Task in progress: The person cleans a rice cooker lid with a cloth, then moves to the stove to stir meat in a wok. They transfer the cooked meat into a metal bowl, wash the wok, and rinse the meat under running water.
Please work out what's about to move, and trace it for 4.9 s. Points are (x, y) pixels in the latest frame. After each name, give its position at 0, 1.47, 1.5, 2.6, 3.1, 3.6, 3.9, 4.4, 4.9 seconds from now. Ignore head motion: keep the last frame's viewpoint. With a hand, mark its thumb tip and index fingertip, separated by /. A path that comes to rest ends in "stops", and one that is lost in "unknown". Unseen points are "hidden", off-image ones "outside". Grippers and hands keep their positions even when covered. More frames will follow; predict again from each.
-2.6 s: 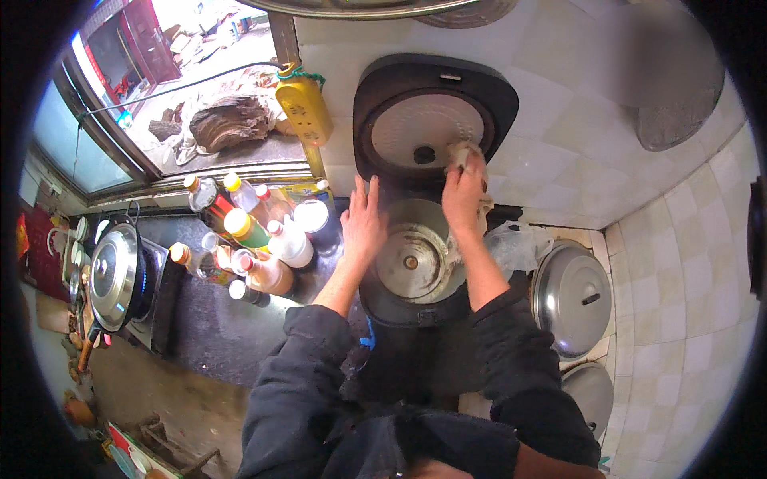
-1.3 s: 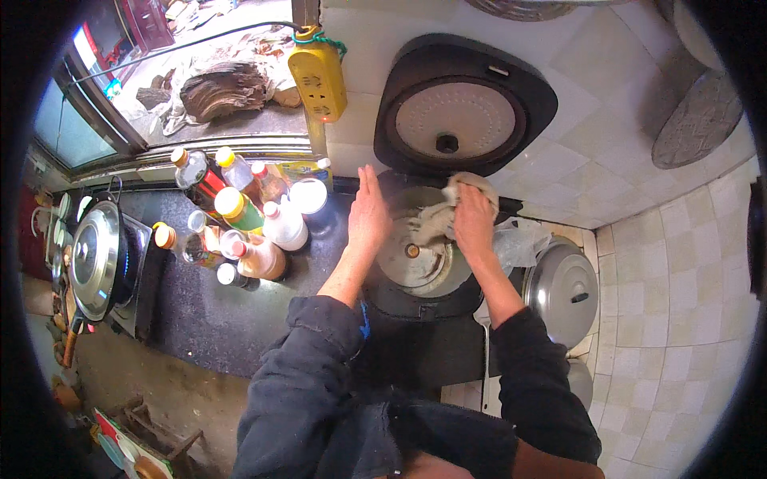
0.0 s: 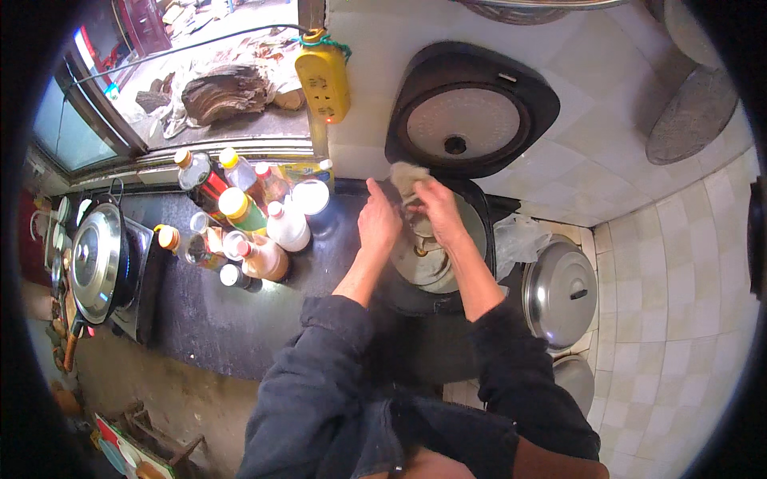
beige cleaning cloth: (412, 192) (439, 162) (440, 167) (463, 184) (468, 172) (465, 149) (476, 173) (456, 187) (501, 197)
left hand: (395, 207)/(365, 181) (393, 215)/(380, 184) (393, 215)/(380, 184) (397, 212)/(382, 184) (394, 213)/(380, 183) (392, 211)/(381, 181) (396, 211)/(382, 183) (400, 209)/(392, 181) (398, 210)/(386, 182)
right hand: (415, 184)/(408, 178) (412, 147)/(434, 121) (406, 155)/(425, 129) (406, 170)/(419, 148) (497, 154)/(521, 131) (414, 153)/(425, 119) (496, 159)/(516, 135) (409, 176)/(412, 154) (470, 196)/(474, 176)

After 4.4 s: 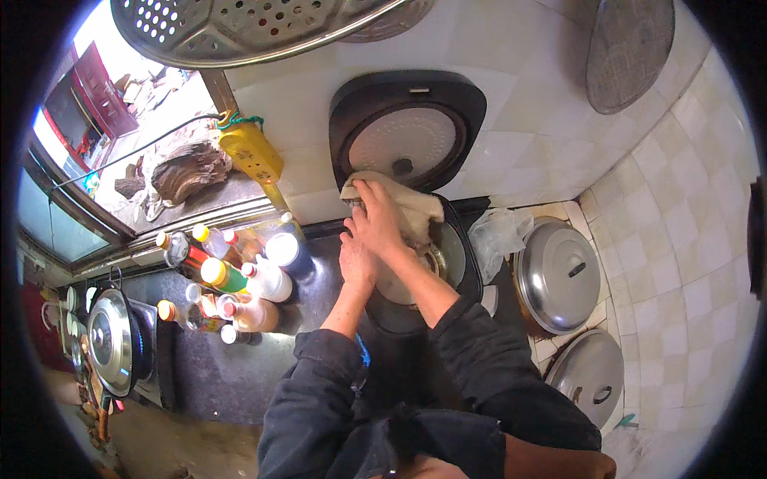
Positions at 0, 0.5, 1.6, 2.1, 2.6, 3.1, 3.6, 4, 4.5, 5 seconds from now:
beige cleaning cloth: (407, 206) (459, 201) (411, 180) (415, 193) (433, 211) (417, 175) (427, 201) (440, 191) (384, 173) (440, 204)
right hand: (361, 208)/(358, 187) (428, 210)/(427, 189) (371, 186)/(367, 150) (435, 157)/(430, 122) (389, 204)/(388, 183) (447, 144)/(454, 112) (379, 201)/(379, 179) (440, 198)/(443, 174) (401, 151)/(405, 116) (403, 205)/(421, 178)

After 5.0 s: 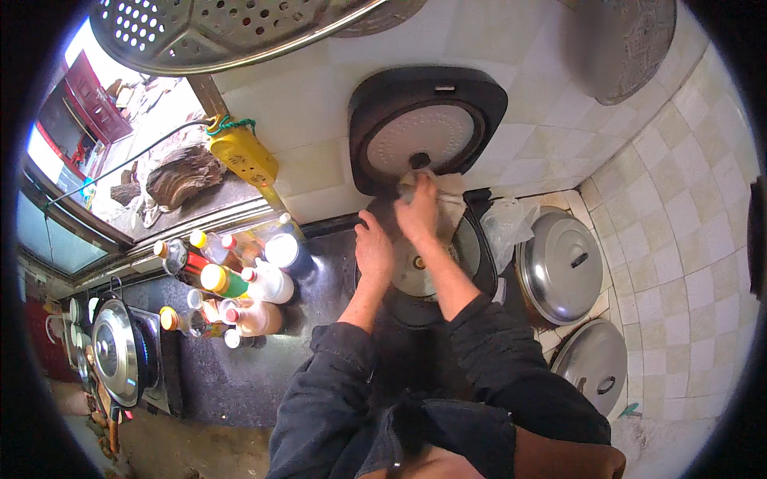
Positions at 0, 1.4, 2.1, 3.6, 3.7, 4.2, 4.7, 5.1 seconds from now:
beige cleaning cloth: (441, 199) (395, 221) (445, 222) (398, 358) (370, 352) (319, 379) stops
steel wok lid with knob: (115, 352) (115, 352) (115, 352) (115, 352) (115, 352) (115, 352) (116, 354) (123, 335)
left hand: (378, 235)/(359, 214) (379, 236)/(354, 221) (400, 300)/(392, 275) (299, 438)/(296, 431) (295, 460)/(288, 453) outside outside (222, 478)/(229, 474)
right hand: (403, 201)/(421, 172) (403, 207)/(392, 201) (448, 204)/(449, 191) (365, 362)/(369, 360) (346, 362)/(360, 349) (216, 433)/(222, 424) (113, 348)/(111, 329) (108, 320)/(110, 306)

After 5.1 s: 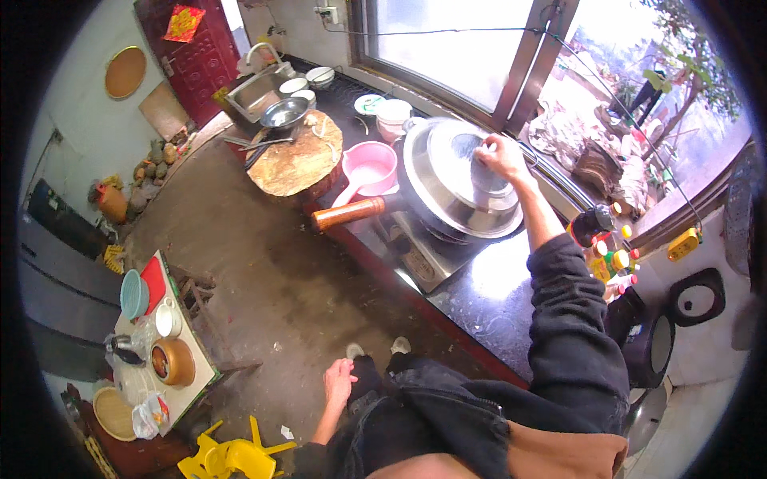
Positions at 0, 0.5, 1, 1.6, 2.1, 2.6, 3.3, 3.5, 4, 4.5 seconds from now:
steel wok lid with knob: (465, 175) (593, 256) (512, 327) (503, 313) (503, 304) stops
long-handled metal ladle: (273, 140) (273, 140) (273, 140) (273, 140) (277, 139) (278, 134) (240, 115) (305, 85) (433, 170) (465, 166)
left hand: (344, 360)/(350, 361) (382, 272)/(383, 286) (375, 270)/(378, 276) (301, 239)/(309, 246) (260, 159)/(257, 152) (253, 159)/(253, 156) (243, 154)/(244, 149) (280, 134)/(287, 123) (401, 166)/(416, 170) (437, 165)/(445, 166)
right hand: (478, 151)/(485, 146) (625, 267)/(624, 251) (531, 328)/(538, 317) (518, 312)/(520, 300) (508, 320)/(528, 306) (468, 294)/(481, 286) (498, 306)/(512, 302) (492, 302)/(505, 297) (482, 326)/(494, 319) (491, 337)/(501, 330)

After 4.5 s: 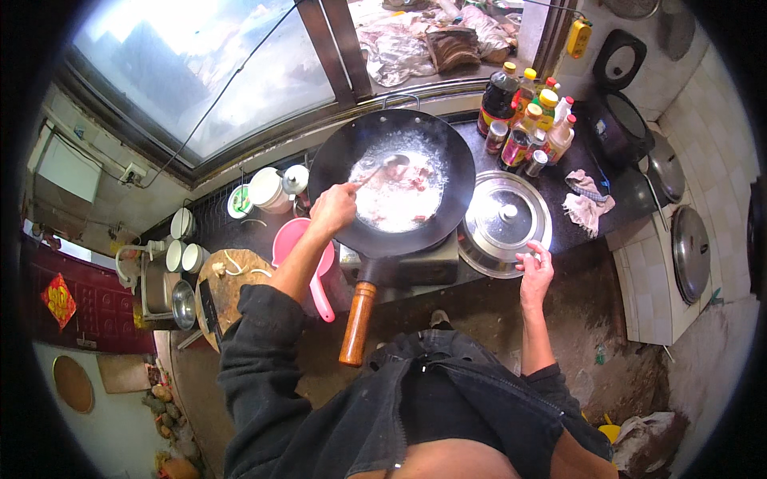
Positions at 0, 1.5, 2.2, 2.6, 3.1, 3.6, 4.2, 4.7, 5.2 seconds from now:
long-handled metal ladle: (375, 171) (342, 220) (372, 156) (353, 199) (349, 224) (339, 148) (356, 211) (380, 171) (369, 181)
left hand: (351, 194)/(356, 186) (312, 249)/(325, 225) (348, 184)/(359, 169) (323, 228)/(336, 209) (325, 250)/(341, 229) (320, 185)/(327, 167) (314, 249)/(324, 233) (349, 205)/(361, 186) (330, 213)/(348, 193)
right hand: (528, 256)/(529, 244) (513, 237)/(512, 224) (524, 242)/(526, 229) (529, 252)/(530, 240) (509, 247)/(508, 234) (536, 259)/(538, 247) (512, 248)/(510, 235) (527, 254)/(528, 240) (524, 249)/(524, 237)

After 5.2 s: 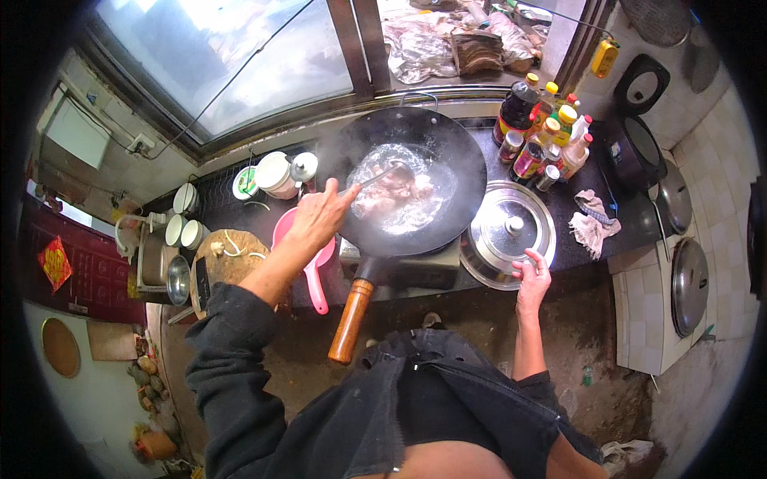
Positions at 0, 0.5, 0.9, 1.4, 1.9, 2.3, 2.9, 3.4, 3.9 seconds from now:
long-handled metal ladle: (379, 177) (348, 196) (402, 175) (367, 206) (377, 186) (340, 176) (238, 285) (235, 277) (241, 274)
left hand: (336, 205)/(356, 186) (305, 228)/(325, 209) (356, 204)/(374, 182) (322, 236)/(340, 215) (332, 222)/(351, 197) (300, 234)/(306, 217) (249, 305)/(253, 309) (249, 301)/(252, 305) (253, 312)/(248, 317)
right hand: (526, 262)/(527, 251) (515, 252)/(515, 239) (521, 254)/(521, 243) (524, 256)/(524, 245) (470, 280)/(465, 273) (393, 296)/(402, 276) (400, 280)/(411, 286) (435, 338)/(439, 340) (409, 329)/(416, 332)

